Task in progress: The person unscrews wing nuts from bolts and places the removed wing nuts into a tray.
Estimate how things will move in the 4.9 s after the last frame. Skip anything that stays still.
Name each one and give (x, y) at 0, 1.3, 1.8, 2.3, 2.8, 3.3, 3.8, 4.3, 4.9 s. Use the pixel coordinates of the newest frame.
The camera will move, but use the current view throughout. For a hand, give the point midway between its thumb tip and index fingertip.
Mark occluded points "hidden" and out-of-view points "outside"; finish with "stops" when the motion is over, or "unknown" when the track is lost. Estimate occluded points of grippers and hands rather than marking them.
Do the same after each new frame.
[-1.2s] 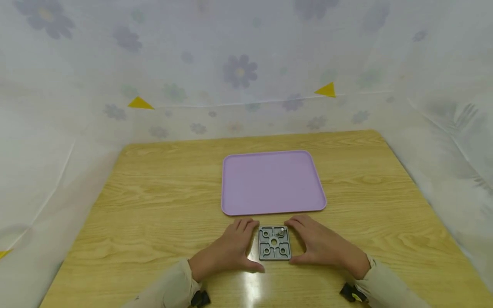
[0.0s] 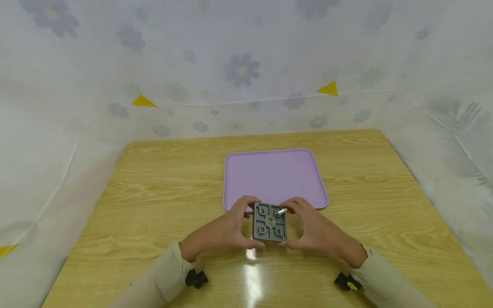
square gray metal plate with bolt: (270, 222) (263, 187) (260, 189) (263, 195) (261, 196) (262, 197) stops
brass wing nut: (278, 213) (269, 190) (266, 191) (269, 196) (268, 197) (269, 196) stops
left hand: (263, 224) (265, 189) (262, 190) (266, 196) (264, 196) (264, 197) (267, 199) stops
right hand: (283, 225) (264, 203) (263, 203) (276, 194) (270, 199) stops

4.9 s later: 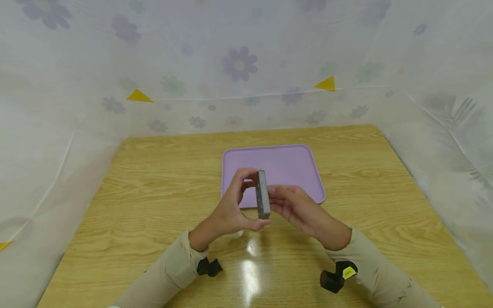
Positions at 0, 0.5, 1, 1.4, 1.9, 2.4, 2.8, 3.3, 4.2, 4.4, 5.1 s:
square gray metal plate with bolt: (263, 194) (261, 193) (261, 192) (261, 192) (255, 188) (258, 190) stops
brass wing nut: (270, 194) (268, 194) (267, 191) (267, 195) (261, 189) (264, 191) (264, 190) (265, 191) stops
left hand: (266, 197) (265, 197) (265, 193) (264, 192) (259, 188) (261, 190) stops

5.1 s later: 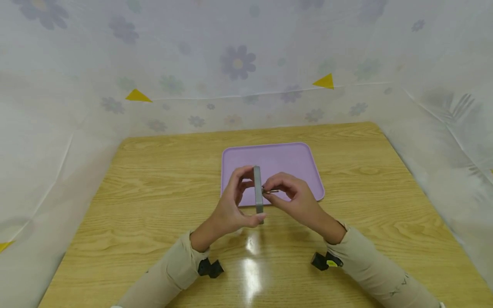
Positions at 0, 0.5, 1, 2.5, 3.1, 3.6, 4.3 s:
right hand: (269, 194) (279, 184) (269, 187) (274, 188) (268, 193) (270, 192) (273, 190)

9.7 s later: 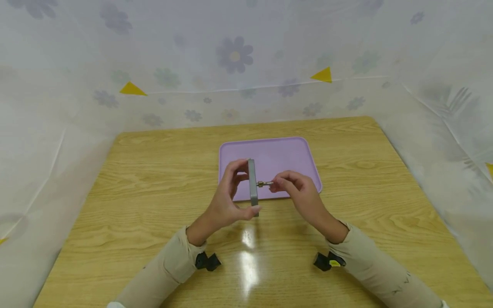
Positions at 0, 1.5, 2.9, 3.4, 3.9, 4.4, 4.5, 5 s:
right hand: (277, 181) (277, 179) (271, 181) (275, 184) (266, 185) (264, 187) (265, 185) (278, 180)

